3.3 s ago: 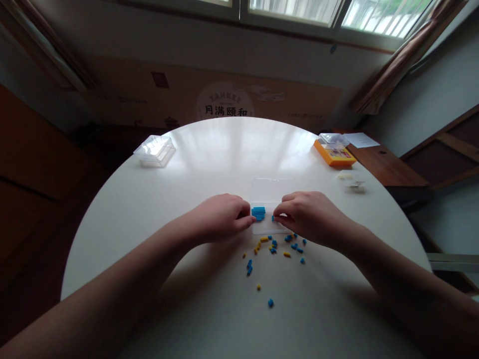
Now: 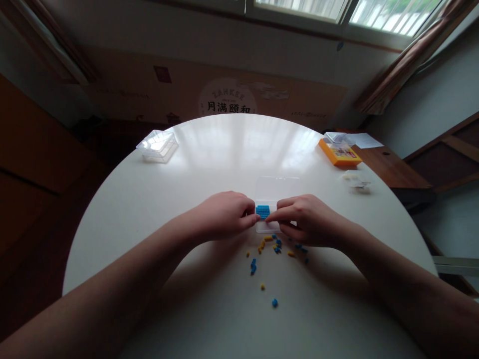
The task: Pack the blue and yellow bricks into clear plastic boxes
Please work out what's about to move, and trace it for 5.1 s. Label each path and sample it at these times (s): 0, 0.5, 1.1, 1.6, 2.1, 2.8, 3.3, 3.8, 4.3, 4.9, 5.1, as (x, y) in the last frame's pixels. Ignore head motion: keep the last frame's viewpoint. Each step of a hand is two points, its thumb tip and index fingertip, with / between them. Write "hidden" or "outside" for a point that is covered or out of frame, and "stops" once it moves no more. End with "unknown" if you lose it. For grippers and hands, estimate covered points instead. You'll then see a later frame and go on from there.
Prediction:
small blue brick: (305, 250) (305, 250) (305, 250) (305, 250) (304, 250) (298, 230) (273, 221) (271, 220) (268, 217) stops
right hand: (282, 226)/(267, 226) (281, 227)/(264, 225) (284, 224)/(262, 226) (297, 219)/(277, 217) (316, 244)/(322, 251) (304, 231)/(308, 238) (280, 220)/(279, 223) (278, 220)/(277, 222) stops

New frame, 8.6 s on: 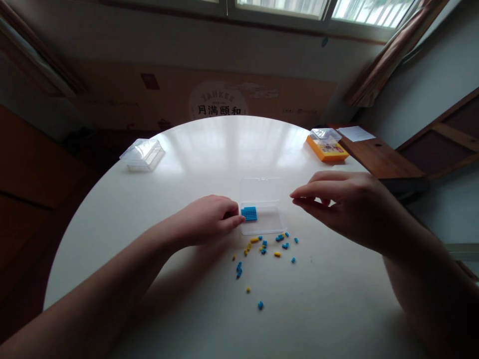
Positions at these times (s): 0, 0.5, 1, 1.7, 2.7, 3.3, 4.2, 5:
small blue brick: (281, 237) (281, 237) (281, 237) (285, 244) (284, 247) (275, 233) (264, 215) (261, 213)
left hand: (245, 220)/(234, 227) (237, 196)/(226, 206) (241, 208)/(231, 216) (243, 213)/(235, 220) (243, 213)/(236, 220) (241, 212)/(233, 219) (238, 215)/(232, 221) (240, 234)/(245, 236)
right hand: (302, 204)/(294, 203) (309, 243)/(292, 249) (302, 246)/(285, 250) (299, 243)/(295, 255) (302, 254)/(296, 267) (294, 256)/(297, 265) (267, 215)/(263, 217) (269, 218)/(262, 220)

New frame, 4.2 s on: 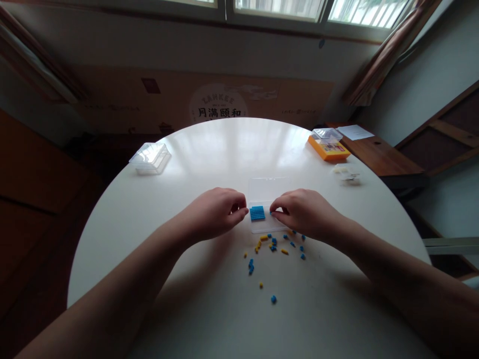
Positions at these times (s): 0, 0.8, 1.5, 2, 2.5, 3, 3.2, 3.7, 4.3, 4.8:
small blue brick: (272, 213) (268, 211) (266, 207) stops
left hand: (248, 213)/(242, 219) (251, 231)/(256, 234) (255, 227)/(255, 228) (257, 226)/(256, 228) (256, 226)/(255, 228) (256, 226)/(254, 229) (256, 226)/(254, 228) (256, 227)/(258, 227) (250, 239)/(257, 247) (244, 245)/(252, 249)
right hand: (275, 213)/(271, 215) (277, 215)/(270, 218) (274, 212)/(266, 213) (273, 213)/(266, 213) (274, 212)/(266, 212) (274, 212)/(267, 213) (274, 212)/(267, 213) (297, 209)/(285, 210) (294, 242)/(292, 254) (294, 242)/(296, 252)

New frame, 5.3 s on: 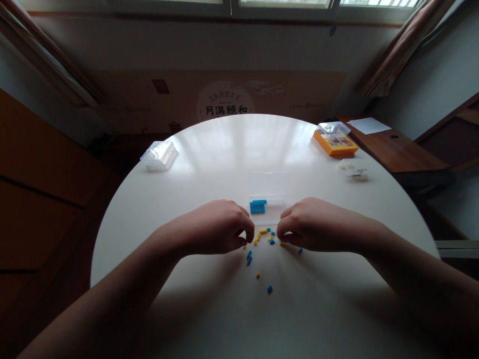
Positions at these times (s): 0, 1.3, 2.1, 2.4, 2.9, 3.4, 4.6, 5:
small blue brick: (249, 262) (249, 262) (249, 262) (253, 261) (261, 258) hidden (272, 210) (272, 210)
small blue brick: (249, 254) (249, 254) (246, 253) (245, 252) (246, 252) (246, 252) hidden (257, 210)
left hand: (240, 238)/(250, 250) (242, 250)/(253, 258) (238, 248)/(250, 258) (235, 246)/(248, 257) (235, 247)/(245, 256) (236, 249)/(245, 256) (242, 249)/(252, 257) (261, 220)/(262, 215)
right hand: (289, 236)/(292, 244) (287, 239)/(289, 246) (270, 261)/(266, 269) (265, 266)/(258, 269) (273, 247)/(274, 253) (269, 247)/(271, 249) (287, 196)/(283, 196) (289, 204)/(281, 198)

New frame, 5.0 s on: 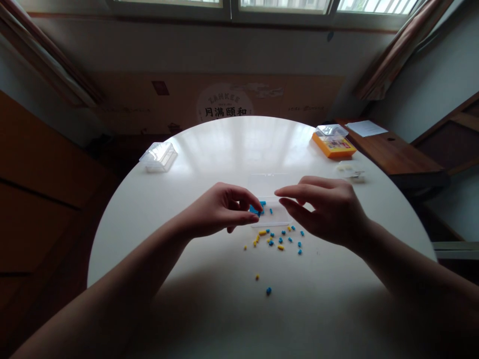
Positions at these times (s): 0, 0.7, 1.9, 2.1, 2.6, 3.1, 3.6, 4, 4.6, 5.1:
small blue brick: (256, 211) (264, 212) (277, 213) (277, 213) (273, 212) (272, 212) (267, 209) stops
left hand: (260, 221)/(261, 216) (271, 219)/(272, 215) (252, 207)/(247, 215) (253, 210)/(246, 218) (256, 217)/(245, 223) stops
right hand: (288, 205)/(280, 199) (279, 221)/(271, 216) (282, 211)/(280, 212) (280, 213)/(280, 215) (278, 209)/(277, 211) (275, 213)/(275, 215) (271, 210)/(272, 213) (268, 208)/(270, 210) stops

